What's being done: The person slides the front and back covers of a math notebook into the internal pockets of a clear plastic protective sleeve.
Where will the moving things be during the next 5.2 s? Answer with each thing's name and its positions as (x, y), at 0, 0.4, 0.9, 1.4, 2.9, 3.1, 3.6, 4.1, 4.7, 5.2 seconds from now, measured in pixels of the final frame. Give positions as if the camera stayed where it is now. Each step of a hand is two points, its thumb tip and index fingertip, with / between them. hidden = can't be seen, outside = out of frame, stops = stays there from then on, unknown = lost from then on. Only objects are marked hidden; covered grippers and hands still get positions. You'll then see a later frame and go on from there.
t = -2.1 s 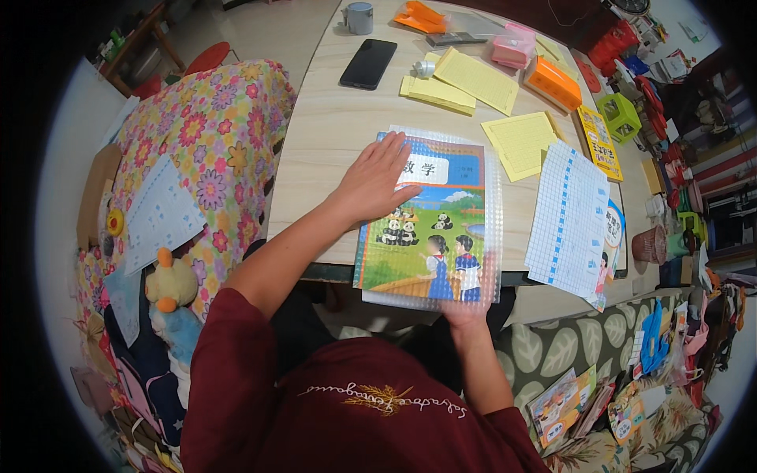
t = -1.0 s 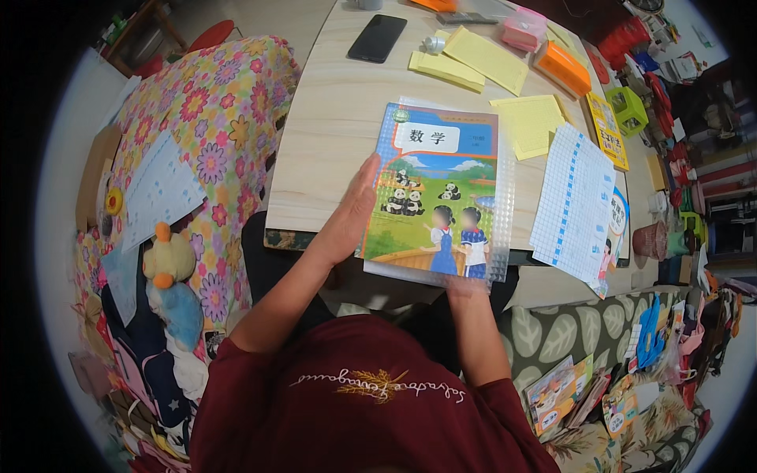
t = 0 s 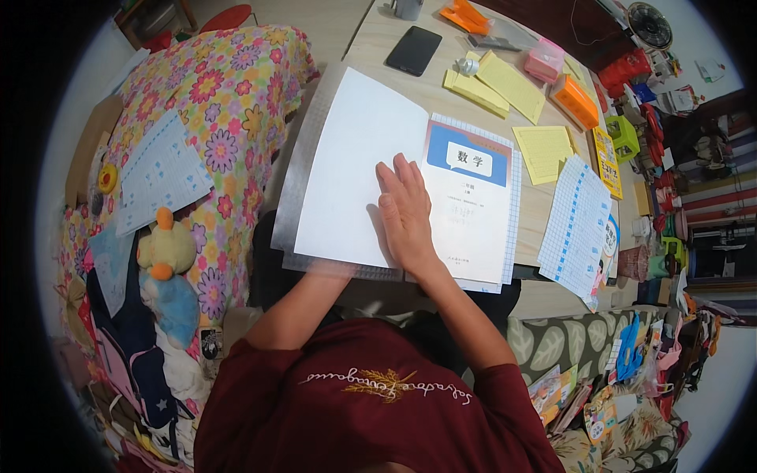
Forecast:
math textbook: (416, 189) (408, 192) (400, 200) (400, 197) (402, 198) (402, 198) (401, 201) (402, 199) stops
clear plastic book sleeve: (355, 189) (341, 193) (338, 203) (337, 199) (347, 198) (346, 196) (346, 193) (347, 187) (350, 183) (341, 185)
left hand: (337, 179)/(365, 164) (322, 193)/(345, 175) (331, 264)/(342, 238) (285, 256)/(302, 236) (340, 262)/(353, 245) (341, 255)/(341, 247) (348, 253)/(340, 244) (355, 251)/(350, 236) (337, 248)/(338, 238) (309, 245)/(323, 246)
right hand: (382, 198)/(383, 168) (368, 207)/(371, 175) (364, 210)/(363, 182) (360, 214)/(358, 186) (385, 287)/(389, 253) (383, 274)/(392, 249) (390, 263)/(396, 243) (396, 265)/(396, 241) (395, 274)/(374, 255) (394, 264)/(376, 252)

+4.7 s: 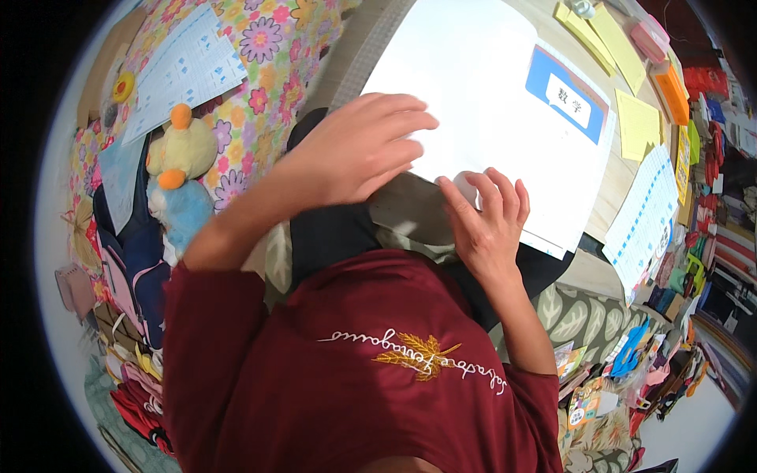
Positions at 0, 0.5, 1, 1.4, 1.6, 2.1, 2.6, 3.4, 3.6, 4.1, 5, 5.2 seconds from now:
math textbook: (499, 124) (491, 118) (496, 118) (492, 121) (492, 117) (486, 119) (486, 115) (496, 102) (496, 102) (497, 106) (498, 102) (491, 98)
clear plastic book sleeve: (435, 89) (418, 89) (420, 93) (417, 90) (419, 83) (411, 85) (414, 77) (432, 60) (429, 60) (430, 61) (446, 66) (435, 64)
left hand: (405, 166)/(410, 153) (364, 155)/(380, 158) (356, 134)/(368, 154) (356, 132)/(358, 150) (351, 125)/(348, 141) (333, 122)/(339, 135) (326, 97)/(330, 110) (382, 148)/(398, 106) (379, 145)/(389, 98) (376, 155)/(392, 104) (522, 9)/outside (499, 5)/outside
right hand: (461, 209)/(445, 182) (463, 198)/(448, 179) (457, 196)/(449, 180) (451, 204)/(445, 181) (431, 205)/(425, 172) (393, 189)/(380, 148) (430, 183)/(426, 140) (409, 194)/(435, 138) (420, 202)/(448, 151) (417, 200)/(446, 148) (540, 39)/(542, 23) (531, 34)/(531, 21)

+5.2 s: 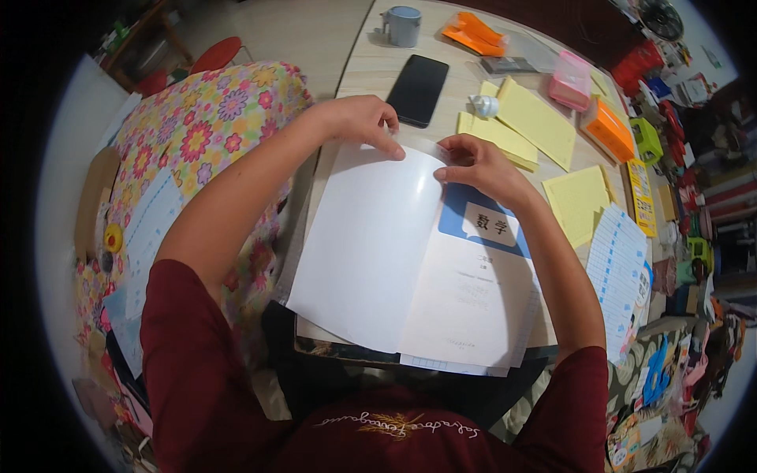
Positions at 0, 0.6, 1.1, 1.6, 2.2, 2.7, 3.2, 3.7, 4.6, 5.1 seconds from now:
math textbook: (419, 258) (415, 254) (411, 263) (409, 261) (393, 265) (387, 265) (389, 260) (386, 267) stops
clear plastic book sleeve: (361, 241) (353, 245) (351, 256) (349, 256) (341, 262) (338, 265) (342, 258) (340, 266) stops
left hand: (401, 157)/(393, 131) (292, 162)/(317, 176) (299, 228)/(317, 213) (313, 242)/(324, 216) (315, 282)/(321, 240) (307, 294)/(315, 252) (292, 300)/(315, 259) (299, 318)/(299, 290) (288, 308)/(288, 301) (288, 309)/(287, 300)
right hand: (439, 176)/(442, 151) (373, 253)/(362, 216) (368, 262)/(358, 227) (368, 260)/(355, 224) (357, 243)/(338, 207) (356, 230)/(321, 205) (317, 184)/(335, 168) (327, 183)/(341, 170) (321, 182)/(335, 167) (332, 182)/(341, 164)

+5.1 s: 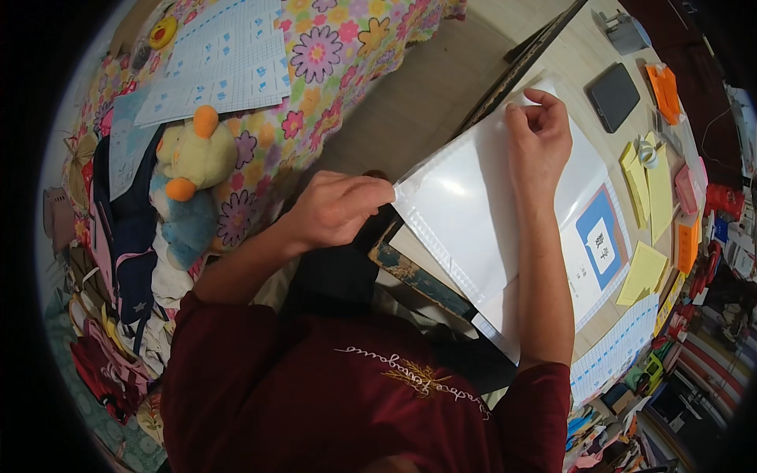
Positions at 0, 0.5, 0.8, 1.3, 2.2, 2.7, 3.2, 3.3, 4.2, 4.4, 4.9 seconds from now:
left hand: (375, 202)/(387, 193) (390, 205)/(399, 158) (384, 205)/(400, 188) (395, 196)/(395, 188) (391, 196)/(389, 189) (391, 198)/(388, 189) (389, 197)/(386, 185) (391, 200)/(388, 189) (391, 194)/(405, 188) (388, 194)/(400, 195) (387, 190)/(389, 186)

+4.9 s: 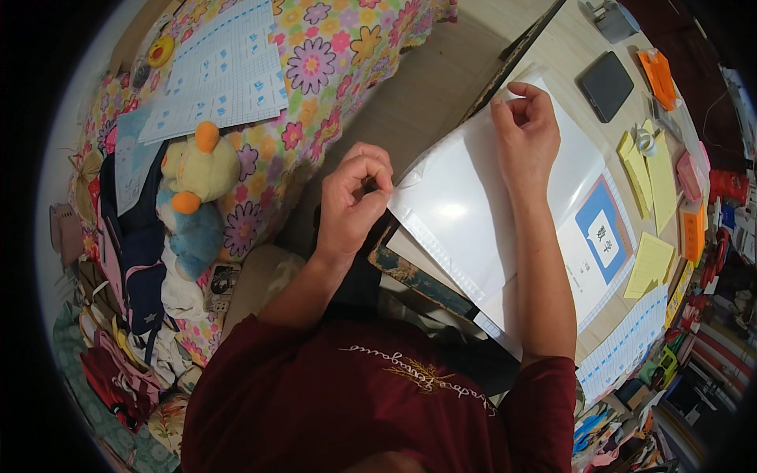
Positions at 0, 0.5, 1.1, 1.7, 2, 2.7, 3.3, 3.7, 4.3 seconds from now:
left hand: (384, 194)/(384, 191) (379, 194)/(382, 190) (374, 194)/(379, 189) (374, 197)/(378, 192) (372, 195)/(376, 190) (380, 219)/(385, 169) (382, 204)/(389, 200) stops

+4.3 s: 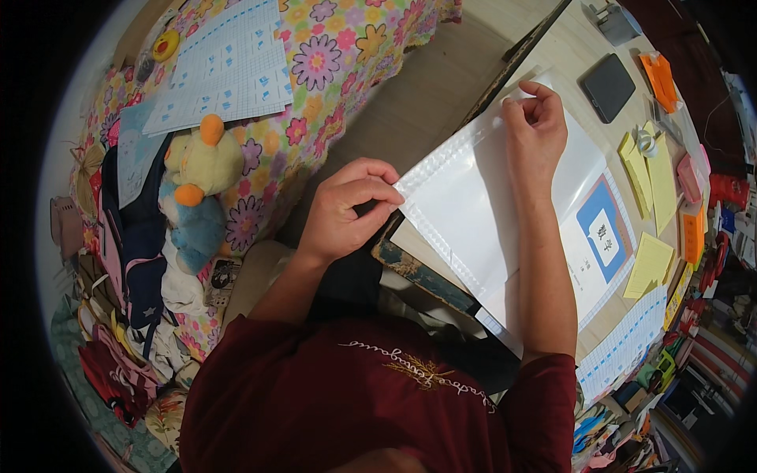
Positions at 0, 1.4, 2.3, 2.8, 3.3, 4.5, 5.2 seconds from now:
math textbook: (520, 218) (538, 217) (540, 227) (539, 226) (537, 223) (536, 219) (564, 244)
clear plastic book sleeve: (471, 187) (485, 182) (492, 189) (490, 190) (486, 189) (484, 194) (529, 212)
left hand: (389, 204)/(397, 199) (396, 195)/(386, 205) (475, 176)/(501, 115) (490, 166)/(509, 104) (449, 137)/(447, 113) (430, 220)/(401, 218) (410, 309)/(450, 255)
right hand: (509, 102)/(520, 90) (502, 110)/(517, 91) (552, 122)/(559, 106) (550, 120)/(556, 107) (549, 99)/(548, 99) (471, 179)/(487, 118) (479, 291)/(479, 219)

